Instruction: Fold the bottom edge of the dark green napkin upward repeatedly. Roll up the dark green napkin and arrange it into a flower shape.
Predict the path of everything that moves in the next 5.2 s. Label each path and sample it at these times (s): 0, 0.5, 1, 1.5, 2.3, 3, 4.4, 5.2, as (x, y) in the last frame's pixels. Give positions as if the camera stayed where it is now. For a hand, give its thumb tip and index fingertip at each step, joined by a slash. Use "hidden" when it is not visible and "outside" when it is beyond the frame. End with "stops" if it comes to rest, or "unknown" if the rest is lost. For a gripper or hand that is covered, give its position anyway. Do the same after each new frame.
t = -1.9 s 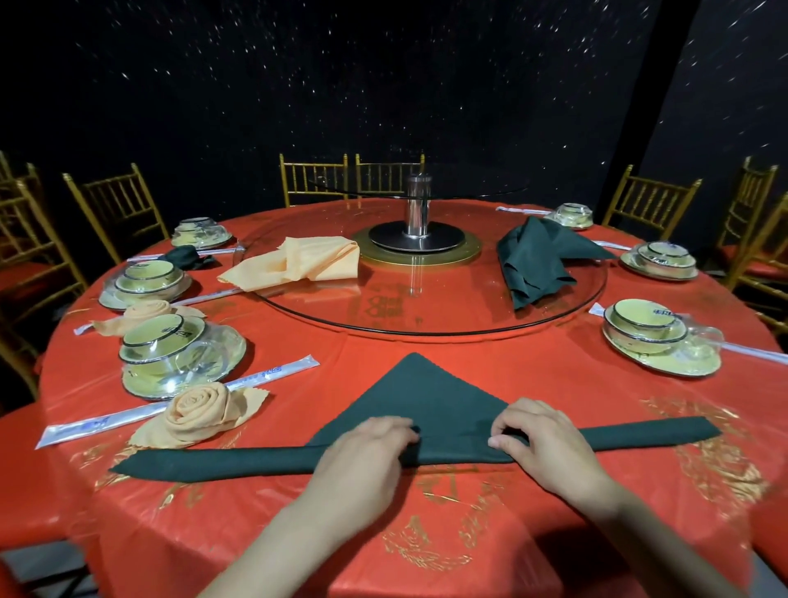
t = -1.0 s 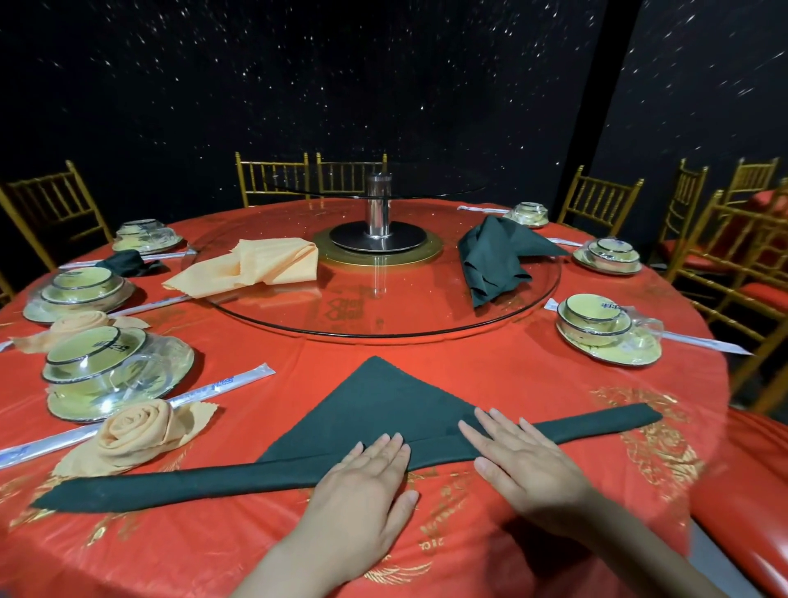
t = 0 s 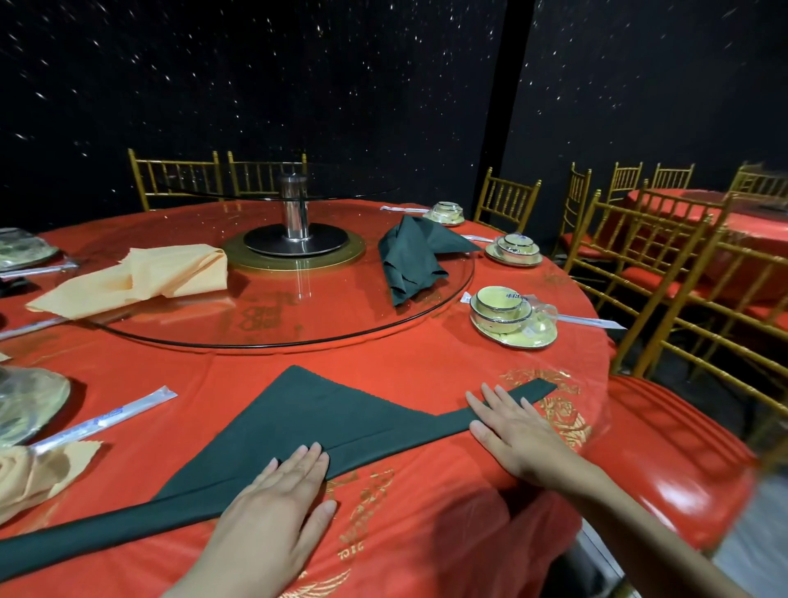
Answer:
dark green cloth napkin: (305, 438) (300, 440) (291, 442) (285, 448) (286, 451) (235, 475) (422, 407) (385, 419)
left hand: (332, 492)/(322, 481) (329, 485)/(326, 483) (223, 520)/(234, 499) (208, 492)/(208, 491) (175, 524)/(195, 486) (51, 560)/(88, 519) (316, 499)/(338, 471) (188, 487)/(238, 475)
right hand: (477, 421)/(466, 385) (452, 429)/(445, 379) (360, 458)/(352, 447) (353, 441)/(352, 439) (395, 456)/(362, 432) (375, 463)/(349, 438) (419, 469)/(404, 433) (247, 563)/(248, 527)

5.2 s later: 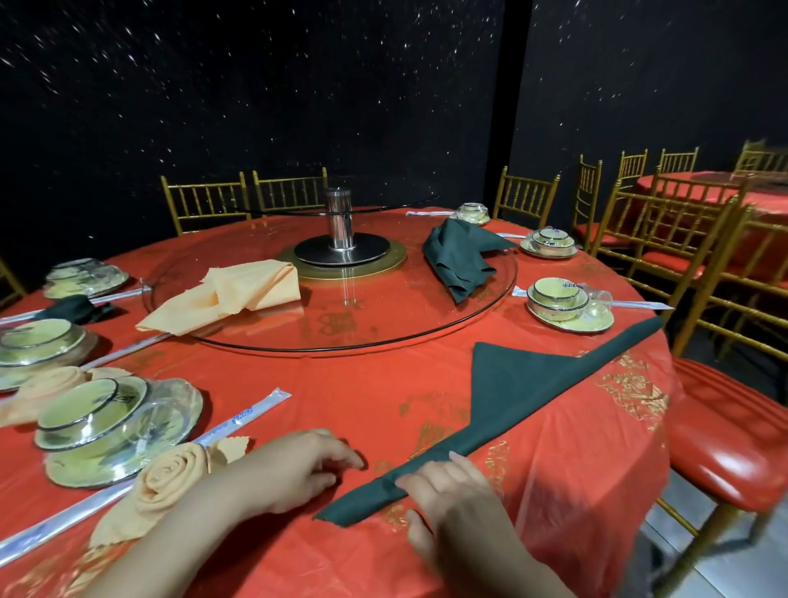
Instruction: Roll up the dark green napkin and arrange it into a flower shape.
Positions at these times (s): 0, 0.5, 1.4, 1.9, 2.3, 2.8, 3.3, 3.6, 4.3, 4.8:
left hand: (336, 468)/(375, 456) (373, 486)/(395, 479) (412, 465)/(399, 471) (411, 468)/(414, 457) (409, 471)/(412, 444) (415, 487)/(424, 468) (423, 477)/(428, 466) (429, 468)/(428, 451) (447, 450)/(449, 445) (457, 445)/(472, 437)
right hand: (408, 526)/(395, 499) (411, 535)/(396, 491) (403, 500)/(409, 466) (394, 507)/(410, 471) (393, 503)/(409, 493) (426, 473)/(427, 481) (428, 483)/(442, 463) (429, 499)/(439, 483) (447, 484)/(459, 461) (476, 450)/(475, 453)

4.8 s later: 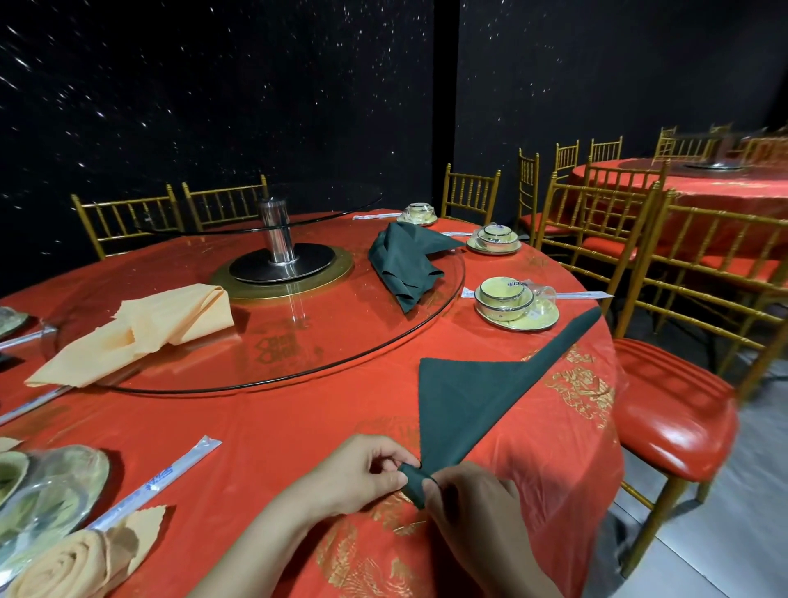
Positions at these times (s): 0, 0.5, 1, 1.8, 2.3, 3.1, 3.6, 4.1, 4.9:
dark green cloth napkin: (461, 404) (463, 404) (479, 432) (493, 437) (499, 432) (521, 448) (539, 454) (506, 466) (457, 465)
left hand: (408, 477)/(422, 467) (423, 453)/(426, 443) (451, 498)/(452, 471) (489, 475)/(488, 456) (491, 476)/(498, 443) (529, 486)/(518, 440) (549, 482)/(538, 457) (502, 500)/(512, 465) (448, 486)/(469, 449)
right hand: (425, 484)/(428, 483) (426, 500)/(437, 470) (477, 502)/(470, 493) (511, 474)/(508, 476) (516, 488)/(516, 461) (536, 460)/(539, 462) (551, 490)/(551, 455) (510, 493)/(510, 482) (473, 493)/(471, 463)

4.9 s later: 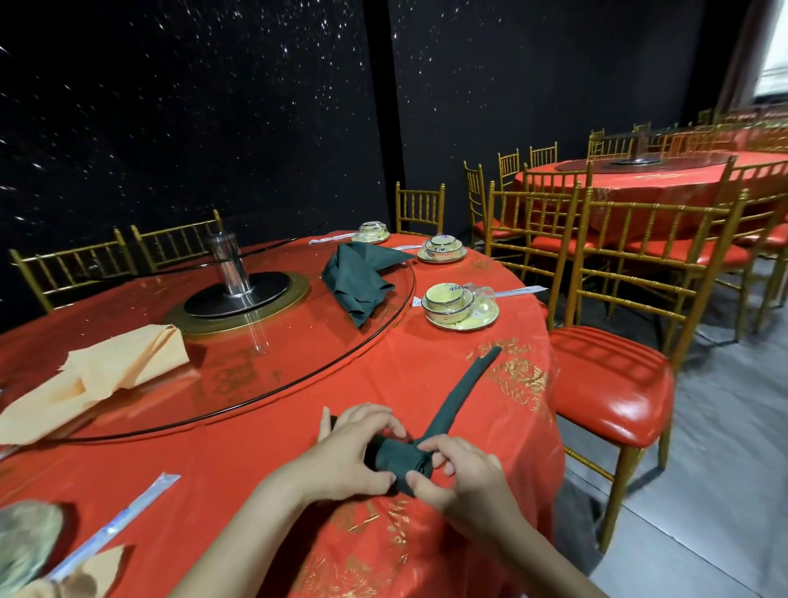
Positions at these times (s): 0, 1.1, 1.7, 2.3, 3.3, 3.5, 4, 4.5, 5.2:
dark green cloth napkin: (400, 459) (441, 403) (461, 374) (478, 356) (492, 344) (490, 343) (447, 372) (387, 412) (339, 458)
left hand: (393, 478)/(410, 443) (434, 391)/(448, 377) (453, 373)/(460, 356) (472, 356)/(483, 338) (486, 358)/(500, 325) (483, 358)/(491, 335) (444, 387)/(451, 370) (384, 427)/(392, 398) (345, 478)/(348, 424)
right hand: (413, 481)/(415, 455) (442, 436)/(439, 384) (455, 396)/(458, 361) (482, 367)/(480, 343) (514, 352)/(499, 330) (501, 354)/(499, 335) (457, 384)/(458, 370) (387, 422)/(406, 407) (347, 432)/(354, 443)

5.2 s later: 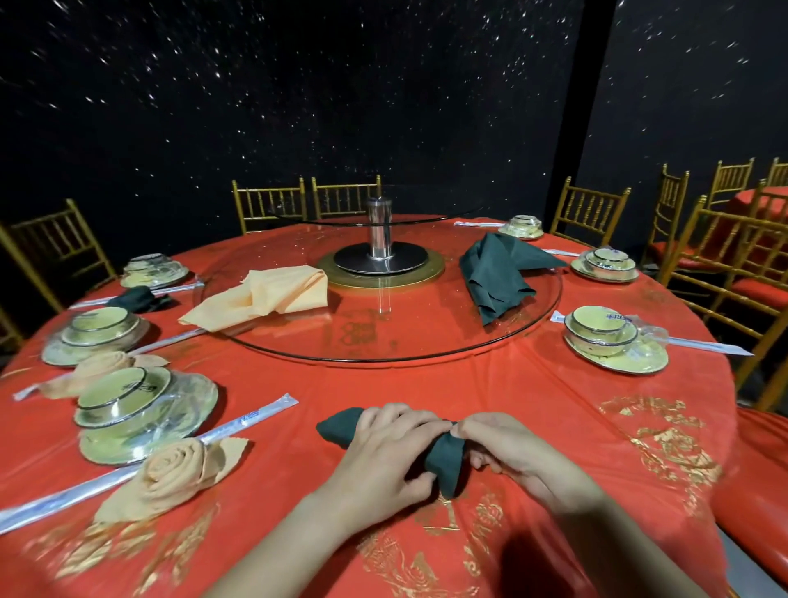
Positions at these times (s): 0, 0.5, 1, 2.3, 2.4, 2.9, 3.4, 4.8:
dark green cloth napkin: (435, 454) (424, 462) (412, 464) (414, 476) (414, 476) (411, 476) (412, 475) (454, 434)
left hand: (435, 476)/(453, 425) (435, 480)/(437, 426) (426, 460)/(424, 432) (422, 425)/(424, 425) (423, 425)/(427, 422) (422, 421)/(420, 425) (422, 421)/(422, 418) (456, 363)/(437, 357)
right hand: (449, 431)/(453, 446) (450, 476)/(440, 445) (435, 464)/(424, 437) (439, 434)/(431, 439) (433, 437)/(425, 428) (435, 451)/(442, 437) (432, 439)/(437, 424) (445, 390)/(468, 389)

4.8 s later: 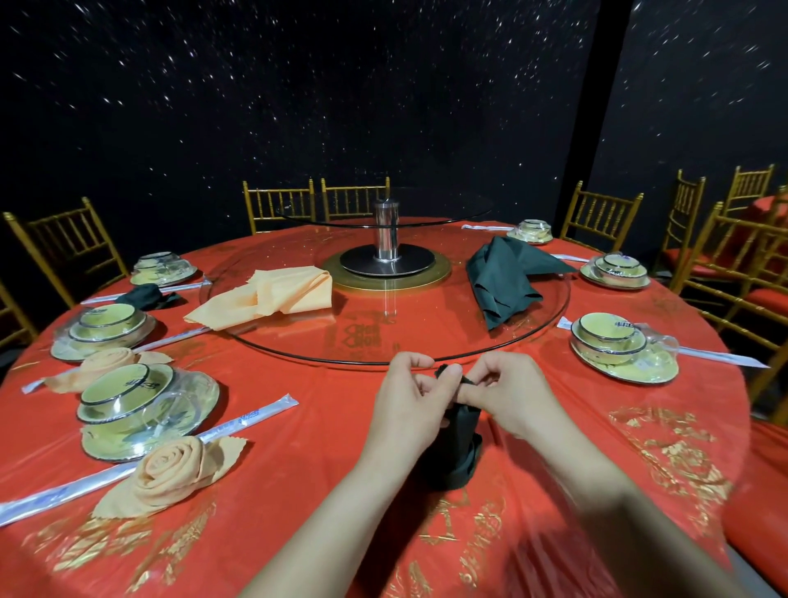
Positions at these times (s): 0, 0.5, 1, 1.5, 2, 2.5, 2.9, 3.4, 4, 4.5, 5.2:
dark green cloth napkin: (453, 441) (460, 445) (456, 447) (464, 451) (466, 449) (480, 455) (481, 463) (500, 471) (485, 469) (472, 460) (465, 455)
left hand: (457, 369)/(438, 362) (451, 383)/(432, 365) (439, 380)/(423, 370) (443, 398)/(453, 393) (377, 431)/(401, 412) (450, 428)/(447, 419) (451, 441)/(438, 422) (490, 457)/(496, 421) (481, 495)/(476, 418) (472, 449)/(461, 447) (480, 464)/(467, 425)
right hand: (446, 396)/(468, 396) (457, 394)/(466, 390) (450, 407)/(480, 383) (466, 398)/(456, 405) (519, 430)/(490, 420) (502, 421)/(499, 414) (517, 437)/(504, 402) (502, 455)/(490, 436) (505, 465)/(480, 443) (474, 457)/(471, 443) (491, 426)/(495, 424)

